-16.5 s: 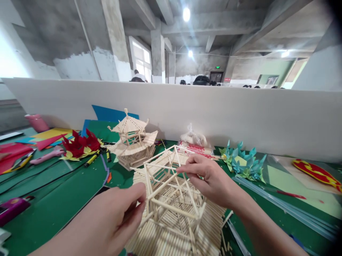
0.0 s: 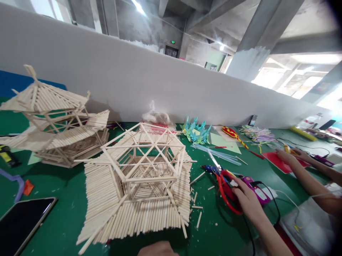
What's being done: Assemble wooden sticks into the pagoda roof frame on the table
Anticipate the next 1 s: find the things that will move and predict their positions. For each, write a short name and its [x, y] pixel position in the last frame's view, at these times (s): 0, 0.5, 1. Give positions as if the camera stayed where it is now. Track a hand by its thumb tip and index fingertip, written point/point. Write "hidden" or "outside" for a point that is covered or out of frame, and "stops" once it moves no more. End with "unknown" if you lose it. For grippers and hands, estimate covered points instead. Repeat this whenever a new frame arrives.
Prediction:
red-handled scissors: [224, 183] [255, 198] hidden
right hand: [233, 187]/[229, 177] [239, 199]/[237, 186] unknown

